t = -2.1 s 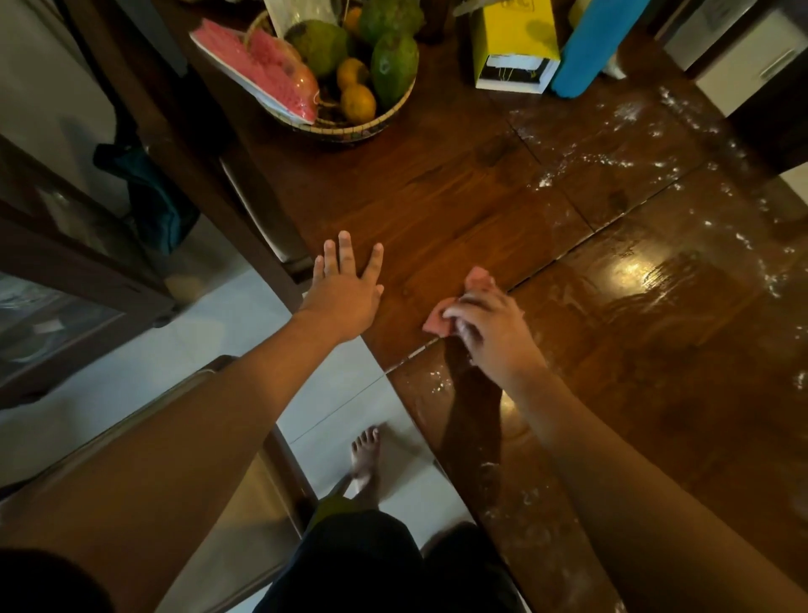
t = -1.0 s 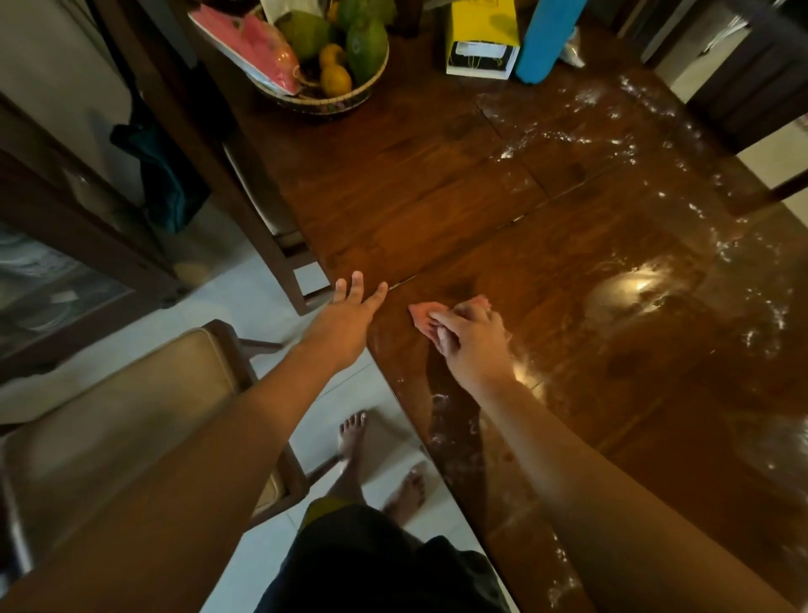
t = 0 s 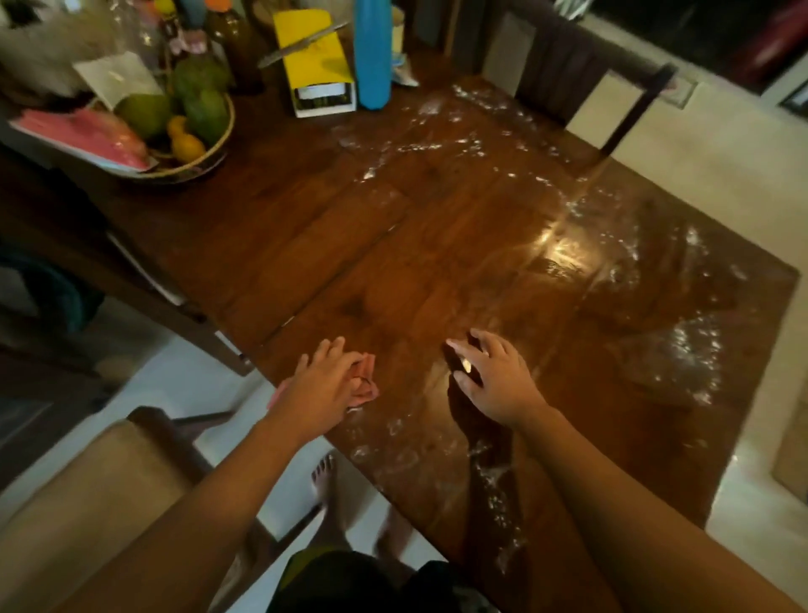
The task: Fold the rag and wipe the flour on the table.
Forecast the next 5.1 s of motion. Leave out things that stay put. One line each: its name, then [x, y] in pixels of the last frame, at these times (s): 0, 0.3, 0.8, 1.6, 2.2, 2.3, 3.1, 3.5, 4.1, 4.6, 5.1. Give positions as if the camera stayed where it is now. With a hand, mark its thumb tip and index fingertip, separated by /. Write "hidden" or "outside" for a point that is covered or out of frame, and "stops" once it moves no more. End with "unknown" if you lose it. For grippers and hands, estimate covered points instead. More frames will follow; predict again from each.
pink rag: [338, 383] [343, 378] [376, 414] [373, 410] [446, 496] [434, 453] [465, 463] [483, 511] [468, 540] [472, 567] [506, 572]
left hand: [356, 372]/[361, 350] [362, 387]/[371, 357] [401, 424]/[395, 404] [383, 417]/[390, 402] [456, 524]/[472, 480] [443, 473]/[457, 439] [475, 461]/[484, 435] [486, 519]/[510, 501] [469, 559]/[484, 540] [457, 605]/[485, 579] [487, 588]/[527, 581]
right hand: [455, 368]/[449, 339] [456, 381]/[459, 346] [454, 383]/[458, 346] [453, 388]/[454, 350] [562, 437]/[545, 404] [576, 453]/[560, 415] [581, 481]/[572, 438] stops

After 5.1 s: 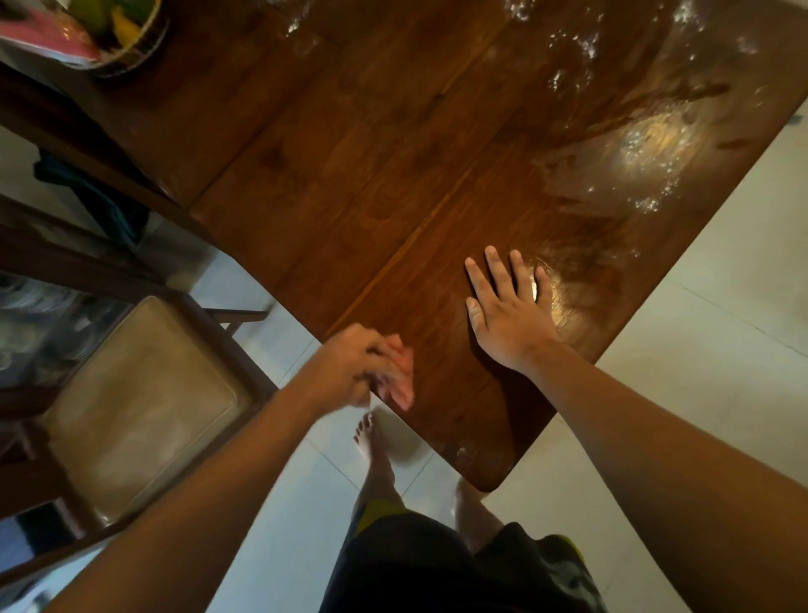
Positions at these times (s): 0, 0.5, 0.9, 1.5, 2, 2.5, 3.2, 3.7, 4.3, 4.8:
pink rag: [390, 370] [442, 431] [422, 373] [390, 314] [454, 324] [518, 307] [628, 233] [639, 207] [652, 204] [682, 163]
left hand: [375, 384]/[405, 375] [433, 465]/[474, 453] [434, 398]/[460, 386] [404, 320]/[416, 284] [479, 320]/[454, 256] [473, 260]/[467, 220] [539, 254]/[508, 200] [541, 256]/[509, 200] [542, 257]/[506, 200] [575, 215]/[517, 172]
right hand: [473, 295]/[474, 256] [473, 296]/[474, 257] [472, 300]/[470, 259] [489, 346]/[473, 306] [474, 329]/[474, 272] [533, 310]/[513, 283] [643, 245]/[614, 224] [653, 220]/[632, 196] [669, 212]/[640, 195] [693, 179]/[664, 160]

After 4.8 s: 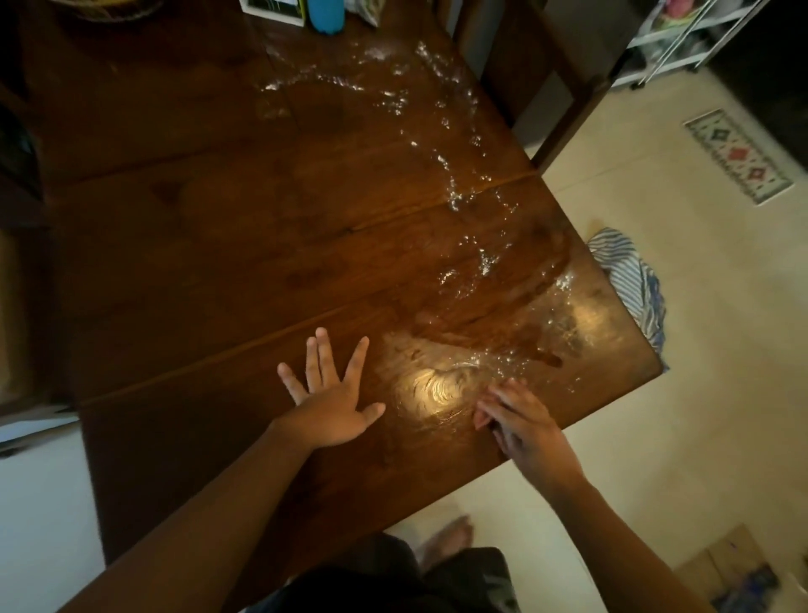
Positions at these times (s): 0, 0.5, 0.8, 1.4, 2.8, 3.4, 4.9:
pink rag: [494, 409] [514, 384] [500, 404] [431, 369] [484, 352] [485, 379] [571, 354]
left hand: [386, 410]/[364, 341] [394, 406]/[370, 334] [393, 409]/[372, 332] [387, 375]/[372, 330] [391, 354]/[382, 301] [393, 354]/[386, 299] [490, 381]/[476, 310]
right hand: [497, 427]/[482, 399] [516, 402]/[506, 374] [507, 418]/[489, 406] [438, 383]/[422, 354] [480, 374]/[480, 339] [486, 402]/[474, 369] [583, 364]/[562, 346]

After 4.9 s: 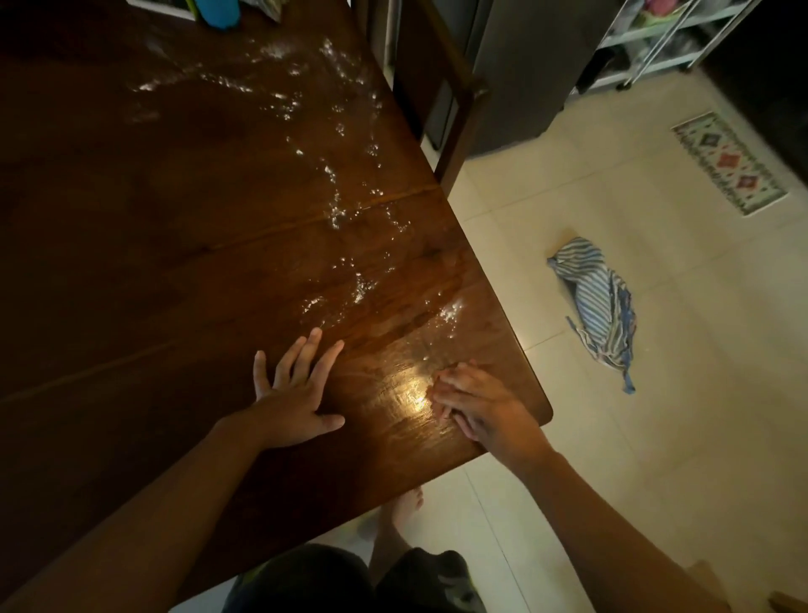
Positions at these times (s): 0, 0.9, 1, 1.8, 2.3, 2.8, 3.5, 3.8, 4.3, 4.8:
pink rag: [446, 396] [409, 404] [444, 384] [396, 378] [272, 388] [297, 318] [212, 420] [349, 321] [367, 265] [343, 262]
left hand: [347, 425]/[341, 343] [346, 419]/[338, 339] [342, 420]/[337, 338] [346, 419]/[338, 337] [238, 315]/[221, 278] [222, 317]/[217, 277] [172, 329]/[209, 278] [180, 329]/[216, 281] [264, 311]/[240, 271] [268, 311]/[242, 270]
right hand: [460, 407]/[434, 387] [413, 420]/[389, 399] [448, 394]/[431, 376] [405, 398]/[380, 377] [270, 406]/[240, 397] [304, 337]/[275, 316] [243, 427]/[202, 437] [363, 339]/[333, 319] [375, 280]/[355, 252] [345, 278]/[319, 260]

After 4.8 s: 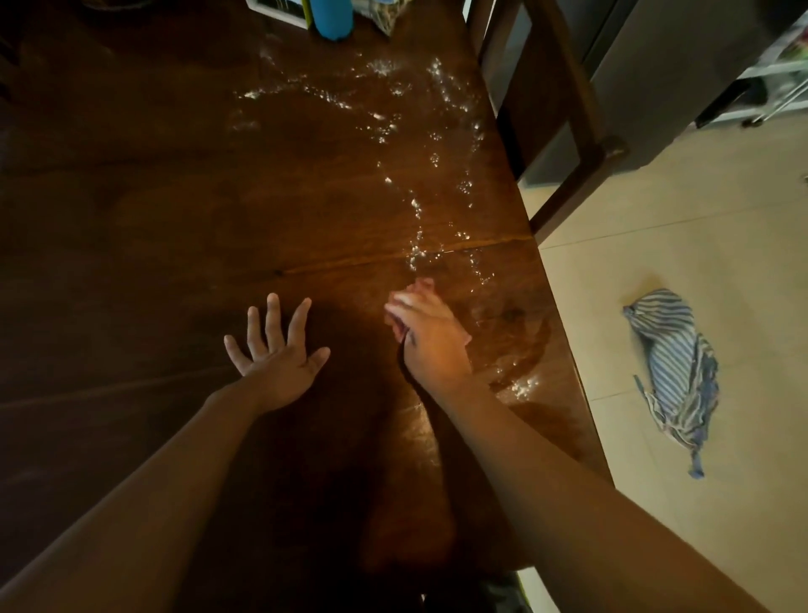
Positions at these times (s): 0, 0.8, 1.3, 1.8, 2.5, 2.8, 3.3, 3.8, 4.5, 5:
pink rag: [414, 310] [518, 393] [509, 415] [483, 382] [450, 332] [468, 260] [453, 258] [442, 281] [411, 233] [416, 208]
left hand: [329, 349]/[310, 300] [422, 364]/[419, 313] [422, 367]/[425, 313] [413, 370]/[423, 310] [419, 366]/[401, 296] [419, 363]/[396, 290] [421, 346]/[365, 278] [420, 346]/[363, 277] [422, 343]/[354, 278] [423, 337]/[348, 277]
right hand: [413, 327]/[389, 303] [529, 404]/[511, 370] [507, 452]/[490, 419] [493, 401]/[463, 387] [465, 353]/[434, 343] [468, 272]/[449, 249] [462, 272]/[432, 263] [456, 289]/[425, 286] [419, 242]/[393, 236] [421, 205]/[396, 198]

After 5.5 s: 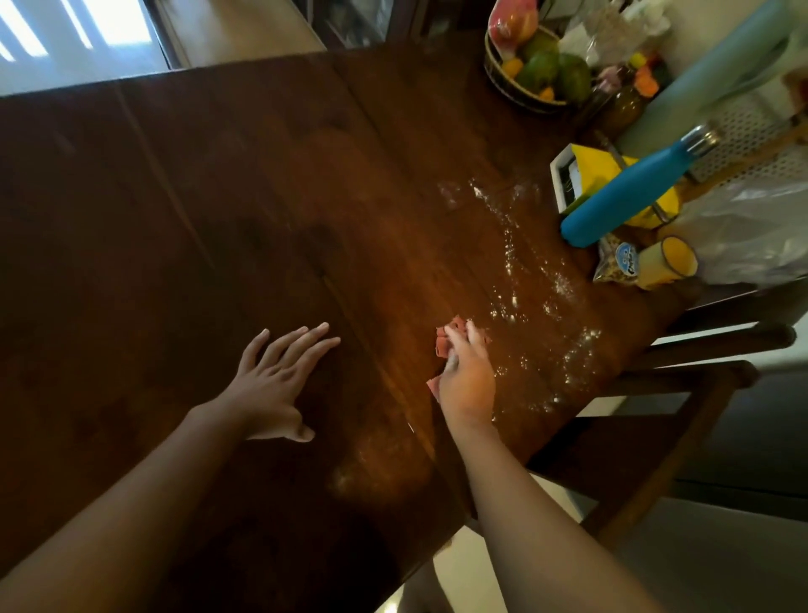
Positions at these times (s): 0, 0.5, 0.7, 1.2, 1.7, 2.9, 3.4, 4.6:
pink rag: [451, 346] [463, 323] [406, 316] [490, 197] [461, 202] [485, 195] [490, 194] [526, 230]
left hand: [318, 433]/[336, 329] [320, 432]/[340, 332] [349, 350]/[350, 289] [359, 271]/[350, 228] [359, 266]/[352, 229] [365, 263]/[357, 229] [369, 263]/[359, 232] [371, 270]/[356, 235]
right hand: [443, 359]/[445, 326] [470, 325]/[466, 302] [418, 330]/[396, 309] [503, 181]/[490, 165] [421, 221]/[412, 195] [487, 201]/[492, 177] [492, 204]/[489, 181] [524, 234]/[515, 215]

